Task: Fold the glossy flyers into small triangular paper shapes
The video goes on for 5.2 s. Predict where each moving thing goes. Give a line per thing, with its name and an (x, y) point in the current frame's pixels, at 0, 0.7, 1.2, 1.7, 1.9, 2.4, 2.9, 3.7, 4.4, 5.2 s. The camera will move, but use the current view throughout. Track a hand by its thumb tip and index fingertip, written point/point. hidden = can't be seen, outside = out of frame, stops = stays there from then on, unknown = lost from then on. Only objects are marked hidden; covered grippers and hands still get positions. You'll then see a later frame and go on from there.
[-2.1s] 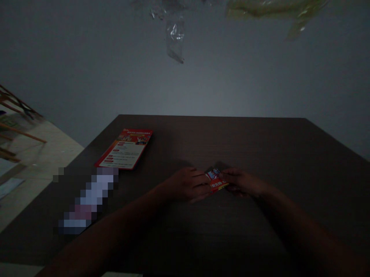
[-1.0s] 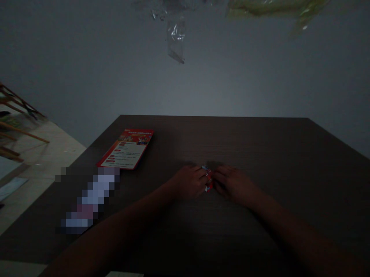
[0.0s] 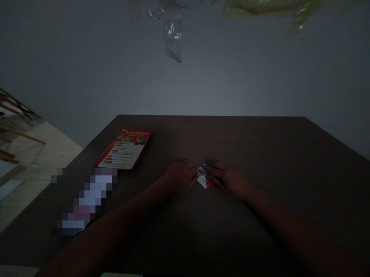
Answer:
left hand: (198, 178)/(194, 176) (199, 173)/(195, 174) (200, 175)/(196, 175) (200, 175)/(196, 174) (199, 176)/(195, 175) (201, 175)/(196, 175) (207, 177)/(196, 174) (206, 177)/(196, 174) (203, 177)/(195, 177) (194, 179)/(189, 177)
right hand: (209, 177)/(207, 177) (211, 173)/(214, 178) (211, 171)/(215, 175) (211, 171)/(214, 175) (210, 171)/(214, 174) (210, 171)/(214, 174) (210, 170)/(215, 175) (210, 171)/(216, 176) (210, 176)/(218, 180) (220, 177)/(224, 181)

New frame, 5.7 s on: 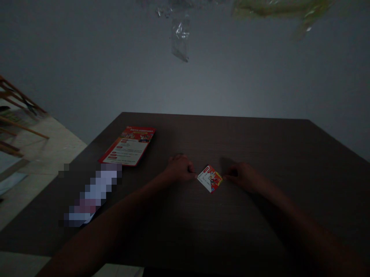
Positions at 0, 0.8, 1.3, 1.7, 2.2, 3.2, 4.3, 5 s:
small folded red flyer: (210, 178) (209, 177) (208, 175) (210, 172) (211, 171) (206, 162) (212, 173) (210, 170)
left hand: (196, 177)/(193, 173) (199, 176)/(206, 171) (198, 174)/(205, 170) (198, 173)/(207, 168) (211, 179)/(211, 169) (205, 164)/(203, 161) (204, 176)/(207, 174) (204, 177)/(203, 174)
right hand: (226, 176)/(226, 179) (223, 178)/(219, 176) (221, 175)/(215, 172) (221, 172)/(217, 170) (222, 170)/(218, 170) (217, 171)/(215, 158) (223, 175)/(217, 171) (221, 178)/(217, 176)

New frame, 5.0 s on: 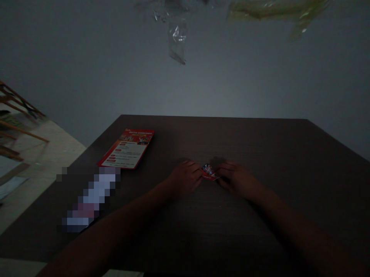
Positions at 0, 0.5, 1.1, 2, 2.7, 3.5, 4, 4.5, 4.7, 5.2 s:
left hand: (202, 180)/(202, 177) (202, 178)/(200, 176) (204, 174)/(198, 176) (202, 171)/(197, 173) (203, 171)/(197, 171) (208, 173)/(197, 172) (207, 174)/(197, 173) (202, 175)/(194, 175) (197, 176)/(191, 175) (196, 175)/(200, 168)
right hand: (219, 180)/(215, 179) (219, 179)/(217, 180) (217, 173)/(218, 176) (213, 170)/(217, 171) (213, 169)/(216, 171) (213, 170)/(217, 172) (211, 174)/(218, 175) (219, 176)/(223, 179) (222, 176)/(224, 178) (225, 176)/(225, 176)

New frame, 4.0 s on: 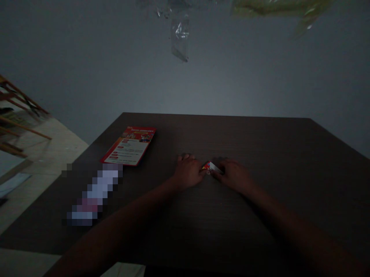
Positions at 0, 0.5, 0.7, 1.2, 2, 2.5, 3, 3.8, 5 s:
small folded red flyer: (210, 168) (210, 170) (209, 170) (210, 169) (210, 170) (210, 170) (213, 167) (211, 170) (212, 175)
left hand: (209, 171)/(199, 171) (203, 172)/(196, 172) (198, 173)/(193, 172) (198, 173)/(201, 165) (207, 175)/(209, 166) (207, 173)/(208, 167) (211, 175)/(213, 164) (213, 177)/(215, 168) (212, 178)/(212, 173)
right hand: (213, 172)/(220, 173) (221, 173)/(224, 176) (223, 174)/(226, 176) (227, 173)/(226, 174) (222, 174)/(218, 173) (223, 174)/(219, 172) (220, 166)/(218, 162) (215, 171)/(212, 162) (216, 176)/(212, 165)

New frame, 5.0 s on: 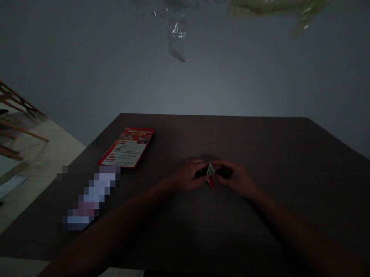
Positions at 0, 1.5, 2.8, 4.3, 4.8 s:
small folded red flyer: (210, 176) (211, 181) (206, 167) (210, 177) (206, 180)
left hand: (210, 179)/(211, 174) (202, 184)/(215, 176) (210, 172)/(209, 163) (210, 175)/(214, 168) (210, 181)/(211, 169)
right hand: (215, 177)/(210, 166) (219, 181)/(212, 180) (214, 173)/(213, 176) (214, 176)/(214, 171) (214, 179)/(210, 176)

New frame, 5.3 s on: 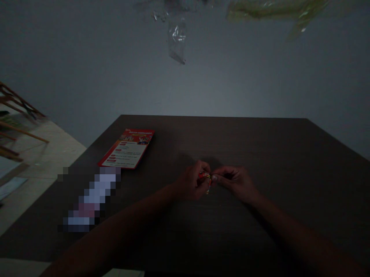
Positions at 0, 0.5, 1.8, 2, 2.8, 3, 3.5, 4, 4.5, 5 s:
small folded red flyer: (206, 181) (206, 181) (209, 184) (209, 180) (212, 173) (213, 172) (214, 172) (211, 175) (211, 181) (213, 194)
left hand: (208, 182)/(209, 173) (209, 181)/(210, 174) (213, 178)/(207, 177) (214, 177)/(209, 166) (212, 173)/(211, 161) (212, 173)/(213, 161) (213, 172)/(214, 169) (214, 172)/(215, 174) (216, 180)/(212, 185) (218, 192)/(214, 196)
right hand: (213, 179)/(211, 179) (213, 177)/(212, 179) (214, 177)/(219, 186) (217, 175)/(222, 185) (222, 168)/(224, 177) (222, 167)/(227, 177) (222, 166)/(225, 176) (220, 169)/(223, 179) (217, 178)/(225, 187) (215, 184)/(225, 192)

